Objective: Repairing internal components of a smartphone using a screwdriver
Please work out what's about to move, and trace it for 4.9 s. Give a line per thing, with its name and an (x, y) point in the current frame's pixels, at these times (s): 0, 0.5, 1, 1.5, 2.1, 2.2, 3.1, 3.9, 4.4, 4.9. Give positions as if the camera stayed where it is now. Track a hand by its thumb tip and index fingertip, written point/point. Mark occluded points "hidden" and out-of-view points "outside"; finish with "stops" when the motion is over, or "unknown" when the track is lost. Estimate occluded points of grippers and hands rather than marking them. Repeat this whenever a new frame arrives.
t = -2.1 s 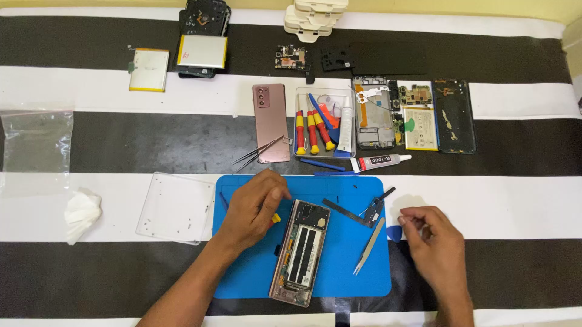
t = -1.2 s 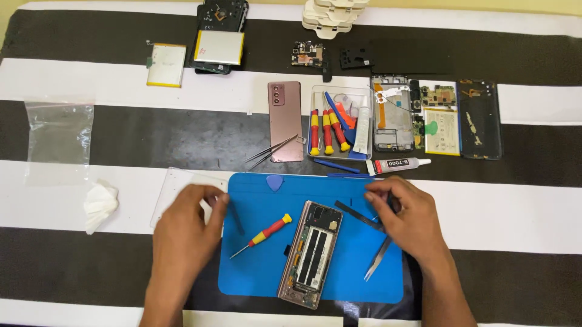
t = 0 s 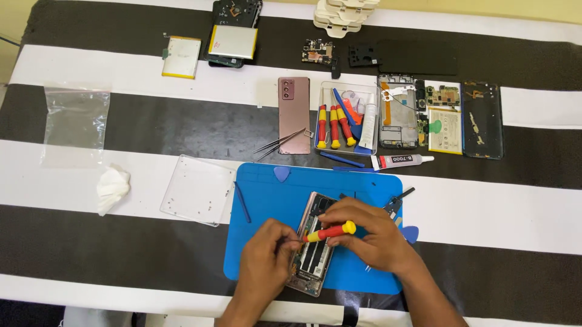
red and yellow screwdriver: (326, 233) (357, 201) (356, 197) (354, 196) (356, 195) (356, 194) (358, 195) (301, 175) (294, 174) (301, 174)
clear plastic lid holding screws: (197, 190) (199, 189) (204, 193) (248, 203) (228, 211) (230, 217) (255, 238) (257, 218) stops
blue plastic pry stick: (243, 202) (243, 202) (249, 200) (266, 195) (263, 196) (263, 196) (271, 189) (302, 165) stops
left hand: (293, 241)/(296, 244) (218, 229)/(217, 214) (220, 227)/(222, 224) (263, 239)/(266, 236) (237, 244)/(247, 247) (239, 253)/(250, 253) (266, 270)/(274, 279) (262, 220)/(265, 210) (270, 203)/(273, 194) (269, 203)/(272, 195)
right hand: (329, 243)/(321, 219) (362, 204)/(377, 168) (363, 198)/(377, 163) (360, 198)/(373, 163) (362, 196)/(374, 162) (363, 197)/(376, 161) (365, 195)/(378, 160) (305, 181)/(306, 150) (295, 183)/(296, 158) (304, 183)/(310, 155)

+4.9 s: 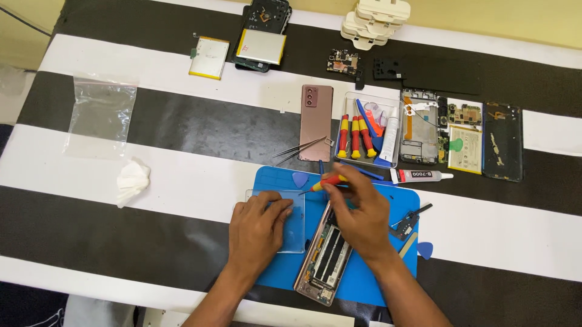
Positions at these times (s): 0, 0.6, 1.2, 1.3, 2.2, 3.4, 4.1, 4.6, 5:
red and yellow screwdriver: (326, 183) (396, 195) (398, 196) (398, 197) (398, 198) (396, 199) (389, 208) (387, 205) (382, 200)
left hand: (288, 209)/(291, 201) (333, 205)/(341, 197) (346, 215)/(348, 206) (347, 214)/(347, 207) (348, 214)/(350, 210) (349, 215)/(348, 212) (347, 213)/(346, 211) (348, 213)/(349, 208) (329, 194)/(334, 188)
right hand: (326, 191)/(335, 164) (401, 196)/(421, 168) (408, 194)/(434, 172) (408, 195)/(435, 173) (410, 197)/(435, 173) (407, 200)/(432, 172) (399, 217)/(419, 196) (389, 214)/(416, 188) (387, 209)/(413, 182)

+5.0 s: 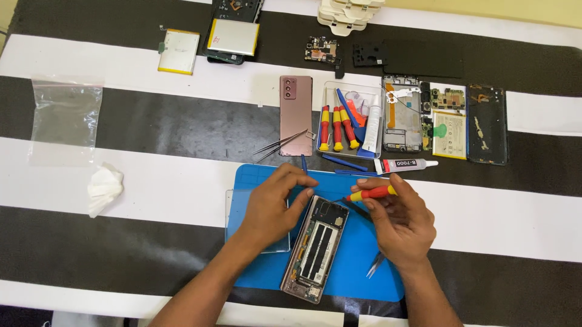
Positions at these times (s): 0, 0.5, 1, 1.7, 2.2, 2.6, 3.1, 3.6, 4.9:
red and yellow screwdriver: (364, 194) (352, 191) (350, 191) (346, 191) (339, 198) (339, 199) (343, 196) (346, 195) (359, 192)
left hand: (311, 191)/(316, 183) (310, 196)/(316, 192) (313, 200)/(318, 191) (314, 204)/(317, 195) (314, 204)/(317, 195) (315, 204)/(318, 195) (315, 205)/(318, 196) (315, 205)/(318, 196) (322, 204)/(322, 203)
right hand: (369, 202)/(393, 174) (354, 198)/(371, 167) (352, 199)/(367, 167) (348, 197)/(361, 168) (337, 203)/(341, 184) (338, 203)/(343, 184) (340, 199)/(349, 179) (344, 199)/(353, 177) (359, 196)/(381, 167)

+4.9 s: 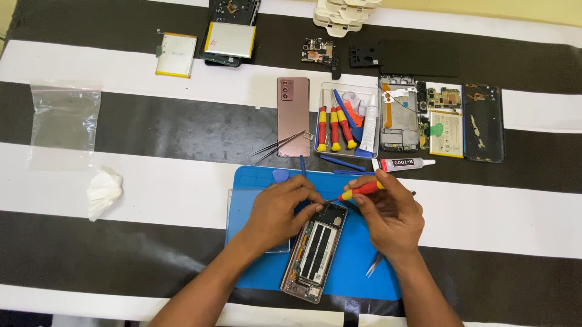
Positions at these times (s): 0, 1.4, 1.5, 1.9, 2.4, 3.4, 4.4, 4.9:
red and yellow screwdriver: (356, 192) (356, 191) (353, 192) (345, 193) (343, 194) (338, 192) (329, 195) (329, 200)
right hand: (356, 196)/(378, 166) (355, 198)/(377, 170) (354, 199)/(372, 171) (344, 199)/(357, 172) (340, 198)/(351, 176) (340, 193)/(343, 176) (332, 197)/(325, 190) (330, 210)/(333, 199)

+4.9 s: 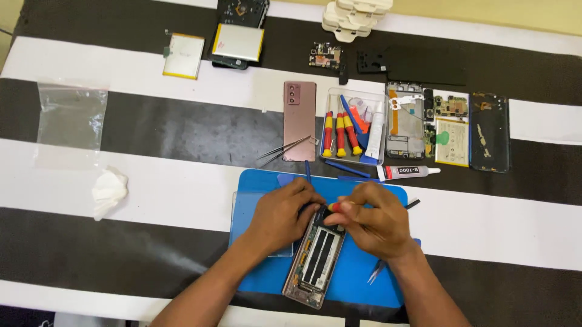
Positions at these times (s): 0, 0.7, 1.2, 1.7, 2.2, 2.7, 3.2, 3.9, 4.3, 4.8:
red and yellow screwdriver: (335, 207) (339, 206) (339, 205) (338, 205) (335, 206) (338, 201) (337, 198) (341, 196) (340, 198) (338, 200)
left hand: (319, 206)/(320, 204) (319, 204)/(320, 202) (319, 205)/(321, 203) (318, 205)/(321, 203) (320, 218)/(317, 205) (317, 218)/(317, 212) (316, 217)/(315, 217) (333, 245)/(338, 218) (333, 251)/(339, 219) (332, 256)/(338, 220)
right hand: (335, 217)/(339, 207) (337, 215)/(341, 204) (334, 209)/(334, 198) (334, 214)/(341, 201) (336, 211)/(327, 203) (341, 204)/(339, 194) (338, 203)/(336, 190) (344, 204)/(346, 186) (342, 205)/(345, 189) (348, 204)/(341, 198)

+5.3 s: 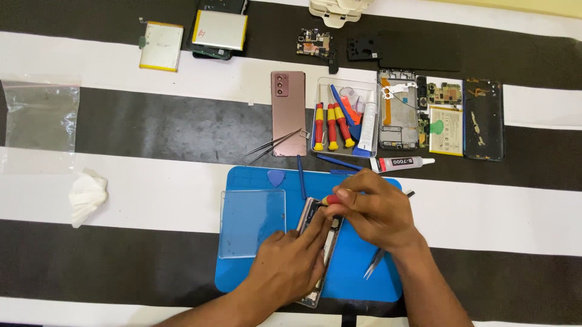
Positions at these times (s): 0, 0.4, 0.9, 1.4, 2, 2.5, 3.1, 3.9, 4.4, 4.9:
red and yellow screwdriver: (332, 199) (340, 195) (346, 199) (348, 194) (345, 196) (342, 197) (333, 207) (335, 206) (363, 193) (340, 200)
left hand: (323, 253)/(331, 216) (321, 249)/(329, 219) (302, 236)/(314, 212) (306, 236)/(315, 214) (297, 232)/(314, 214) (298, 232)/(314, 215) (297, 230)/(314, 214) (295, 232)/(315, 214) (304, 230)/(313, 213) (299, 231)/(313, 214)
right hand: (329, 212)/(338, 193) (344, 204)/(357, 190) (345, 209)/(365, 193) (348, 202)/(366, 188) (341, 201)/(352, 193) (339, 205)/(358, 190) (347, 208)/(332, 209) (351, 205)/(344, 200) (367, 195)/(378, 173) (340, 206)/(354, 191)

